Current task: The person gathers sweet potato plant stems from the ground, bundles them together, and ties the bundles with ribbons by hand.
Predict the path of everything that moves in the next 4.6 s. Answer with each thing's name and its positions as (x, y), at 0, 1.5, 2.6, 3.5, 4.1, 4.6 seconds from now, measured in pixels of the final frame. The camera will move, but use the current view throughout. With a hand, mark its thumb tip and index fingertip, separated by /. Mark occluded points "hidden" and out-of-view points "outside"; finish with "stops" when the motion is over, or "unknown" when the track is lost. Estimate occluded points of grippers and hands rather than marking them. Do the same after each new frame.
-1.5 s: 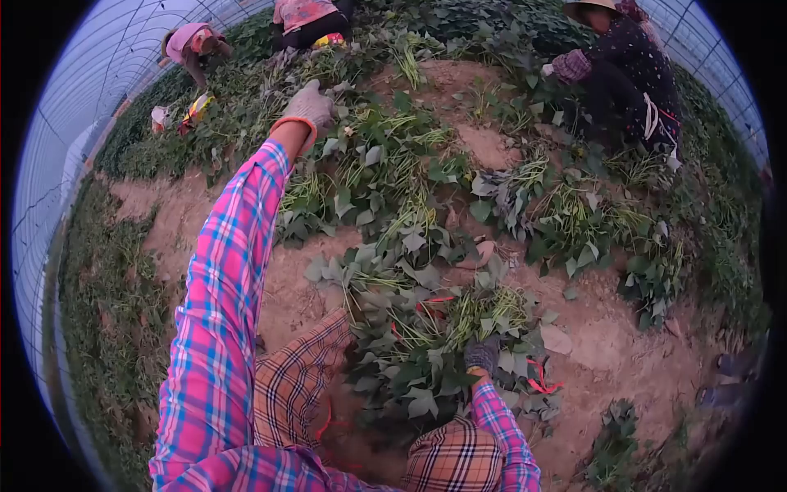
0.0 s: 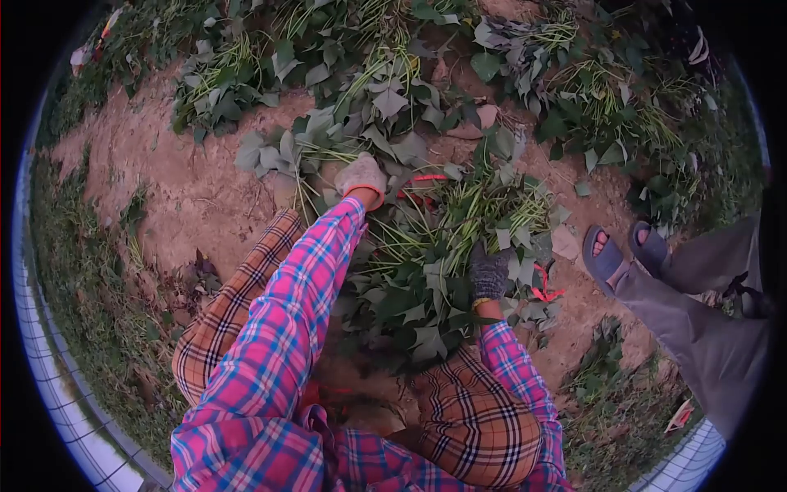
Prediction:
large bundle of sweet potato stems: (449, 264) (460, 265) (474, 252) (456, 246) (459, 249) (450, 250)
small bunch of pale-leaved stems: (322, 154) (372, 227) (427, 231) (410, 222) (394, 214) (418, 221)
left hand: (380, 176)/(363, 170) (313, 238)/(308, 216) (493, 283)/(478, 233) (461, 276)/(472, 241) (458, 263)/(457, 238) (484, 302)/(489, 293)
right hand: (478, 242)/(509, 249) (495, 284)/(499, 278) (478, 293)/(485, 278) (477, 301)/(482, 290) (475, 295)/(478, 277) (482, 275)/(489, 258)

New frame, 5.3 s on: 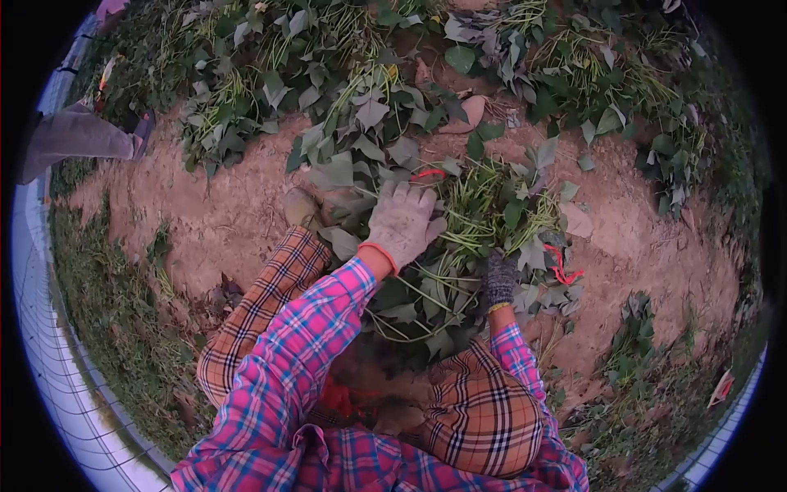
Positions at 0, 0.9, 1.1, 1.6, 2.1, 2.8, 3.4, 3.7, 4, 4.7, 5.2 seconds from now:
large bundle of sweet potato stems: (455, 252) (459, 248) (462, 249) (469, 247) (455, 243) (458, 243) (436, 236) (477, 239) (469, 254) (469, 239) (470, 243)
small bunch of pale-leaved stems: (363, 197) (401, 243) (411, 252) (414, 252) hidden hidden hidden hidden hidden hidden hidden
thick bunch of green stems: (371, 98) (371, 98) (371, 98) (371, 98) (371, 98) (365, 93) (270, 90) (417, 232) (465, 253) (484, 219) (480, 215)
left hand: (445, 209)/(439, 193) (481, 286)/(486, 278) (493, 292)/(498, 285) (490, 293)/(497, 284) (454, 214)/(454, 215) (379, 96)/(354, 85) (254, 113)/(262, 106) (409, 269)/(410, 239) (469, 279)/(468, 252) (493, 234)/(467, 215) (485, 231)/(461, 210)
right hand: (486, 251)/(501, 254) (493, 288)/(499, 274) (493, 290)/(498, 277) (496, 288)/(501, 276) (487, 265)/(492, 255) (482, 272)/(488, 261) (477, 246)/(484, 241) (471, 240)/(482, 240) (494, 266)/(493, 253) (527, 247)/(535, 230) (559, 280)/(563, 273)

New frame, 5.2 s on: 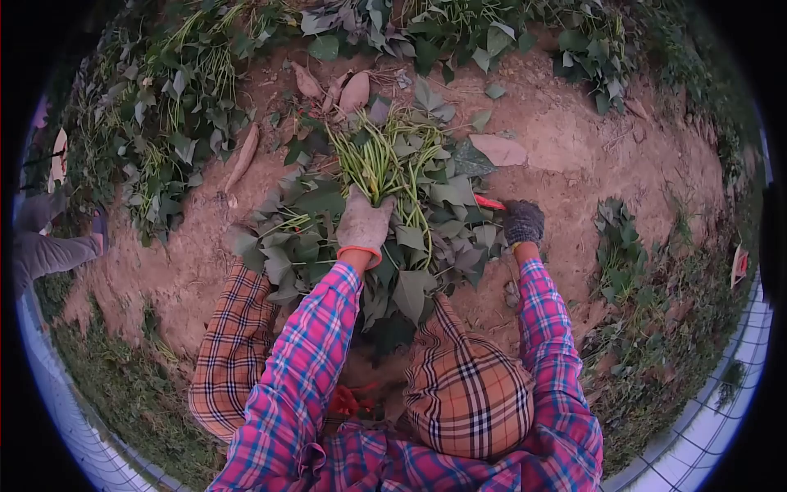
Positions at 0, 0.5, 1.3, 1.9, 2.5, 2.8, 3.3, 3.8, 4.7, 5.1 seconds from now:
large bundle of sweet potato stems: (381, 215) (383, 211) (380, 225) (389, 218) (390, 221) (383, 218) (388, 222) (380, 223) (372, 219) (263, 193)
red ribbon: (491, 203) (427, 198) (316, 194) (314, 197) (312, 200) (326, 193) (315, 180) (315, 193) hidden hidden
left hand: (390, 199)/(363, 187) (400, 214)/(382, 200) (346, 214)/(342, 214) (331, 166)/(324, 162) (310, 199)/(310, 198) (318, 198)/(317, 196) (288, 173)/(287, 173) (306, 195)/(307, 199) (345, 198)/(347, 208) (231, 180)/(237, 192)
right hand: (505, 216)/(507, 207) (396, 224)/(402, 209) (410, 202)/(404, 192) (409, 201)/(418, 201) (413, 203)/(415, 200) (408, 203)/(413, 201) (414, 204)/(415, 202) (406, 207)/(409, 200) (402, 211)/(395, 199) (288, 176)/(281, 149)

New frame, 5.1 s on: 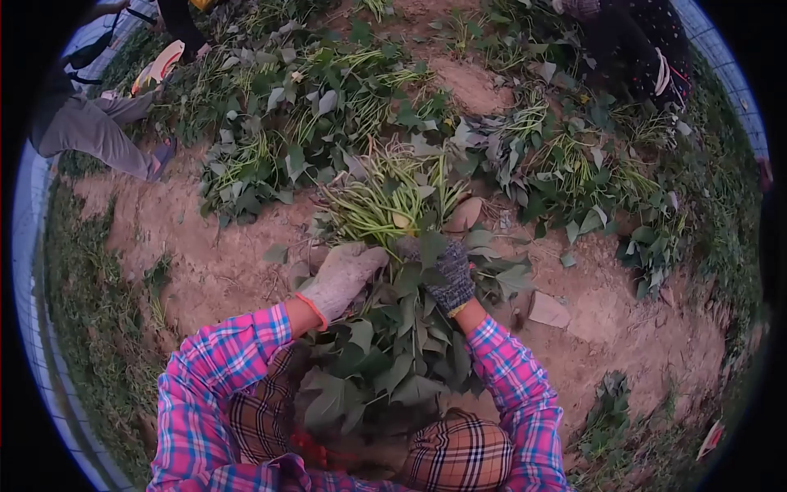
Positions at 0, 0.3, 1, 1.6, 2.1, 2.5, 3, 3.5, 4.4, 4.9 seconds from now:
large bundle of sweet potato stems: (391, 277) (359, 240) (358, 222) (360, 227) (364, 230) (369, 221) (378, 226) (384, 220) (377, 218) (367, 230)
red ribbon: hidden (381, 196) (387, 191) (393, 195) hidden hidden hidden (374, 220) (371, 213) (349, 200)
bunch of purplish-leaved stems: (498, 138) (498, 138) (498, 138) (498, 138) (498, 138) (498, 138) (498, 138) (516, 138) (478, 178) (416, 250)
left hand: (384, 257)/(380, 269) (369, 227)/(361, 233) (361, 216)/(359, 229) (363, 224)/(362, 233) (361, 213)/(356, 235) (347, 227)/(333, 231) (369, 223)/(368, 196) (380, 230)/(383, 230) (380, 218)/(385, 215) (343, 200)/(349, 201)
right hand: (409, 271)/(412, 244) (375, 220)/(381, 208) (371, 221)/(373, 217) (379, 232)/(379, 231) (365, 211)/(366, 211) (396, 183)/(399, 187) (390, 209)/(397, 203) (487, 93)/(511, 95) (462, 116)/(455, 112) (409, 251)/(401, 229)

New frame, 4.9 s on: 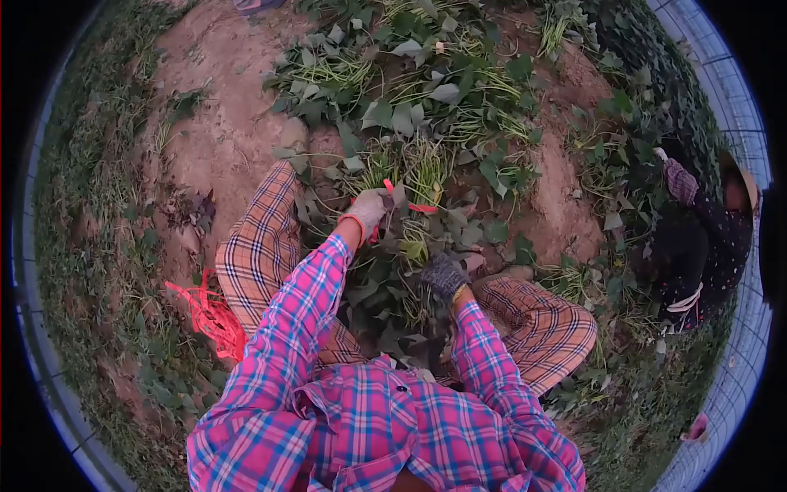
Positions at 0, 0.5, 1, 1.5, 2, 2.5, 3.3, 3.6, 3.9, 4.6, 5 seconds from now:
large bundle of sweet potato stems: (393, 234) (390, 227) (389, 215) (396, 215) (398, 214) (400, 207) (419, 231) (418, 236) (418, 233) (409, 216) (412, 245)
red ribbon: (400, 199) (408, 197) (403, 203) (400, 195) (400, 207) (384, 216) (402, 214) (426, 212) (430, 210) (425, 201) (422, 207)
bunch of dark-leaved stems: hidden hidden hidden hidden hidden hidden hidden (592, 396) (587, 396) (554, 384) (570, 418)
left hand: (395, 197)/(398, 199) (405, 200)/(395, 197) (411, 209)/(401, 209) (402, 199)/(410, 197) (409, 211)/(414, 215) (394, 219)/(397, 226) (407, 217)/(406, 222) (415, 212)/(407, 222) (410, 208)/(406, 215) (397, 197)/(396, 202) (409, 205)/(405, 209)
right hand: (411, 273)/(417, 249) (396, 228)/(413, 208) (395, 207)/(403, 199) (410, 205)/(423, 197) (413, 204)/(418, 190) (467, 175)/(463, 171) (535, 224)/(532, 212) (586, 358)/(587, 356) (581, 399)/(583, 415) (555, 392)/(558, 398) (561, 416)/(563, 415)

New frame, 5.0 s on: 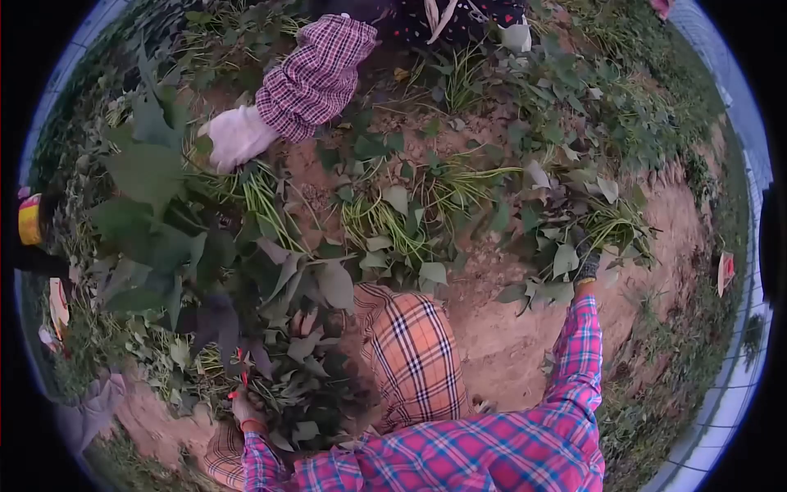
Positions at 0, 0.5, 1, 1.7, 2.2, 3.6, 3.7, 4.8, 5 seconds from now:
large bundle of sweet potato stems: (277, 387) (257, 397) (255, 430) (250, 421) (244, 400) (243, 433) (245, 439) (245, 402) (237, 404)
red ribbon: (241, 379) (238, 386) (242, 365) (250, 333) stops
bunch of dark-leaved stems: (578, 234) (452, 349) (219, 406) (249, 395) hidden hidden hidden hidden hidden
loose bunch of broad-leaved stems: hidden hidden hidden hidden (199, 257) (219, 367) (232, 399) (266, 386) hidden
left hand: (240, 387)/(241, 393) (242, 393)/(244, 396) (223, 427)/(226, 424) (202, 441)/(205, 437) (211, 397)/(214, 391) (206, 427)/(206, 418) (209, 434)/(209, 425) (221, 408)/(227, 407) (220, 406)/(226, 404)
right hand: (571, 239)/(572, 231) (489, 328)/(465, 297) (262, 392)/(249, 388) (270, 387)/(260, 387) (202, 277)/(204, 264) (194, 383)/(184, 344) (202, 399)/(188, 366) (252, 366)/(247, 348) (252, 331)/(258, 327)

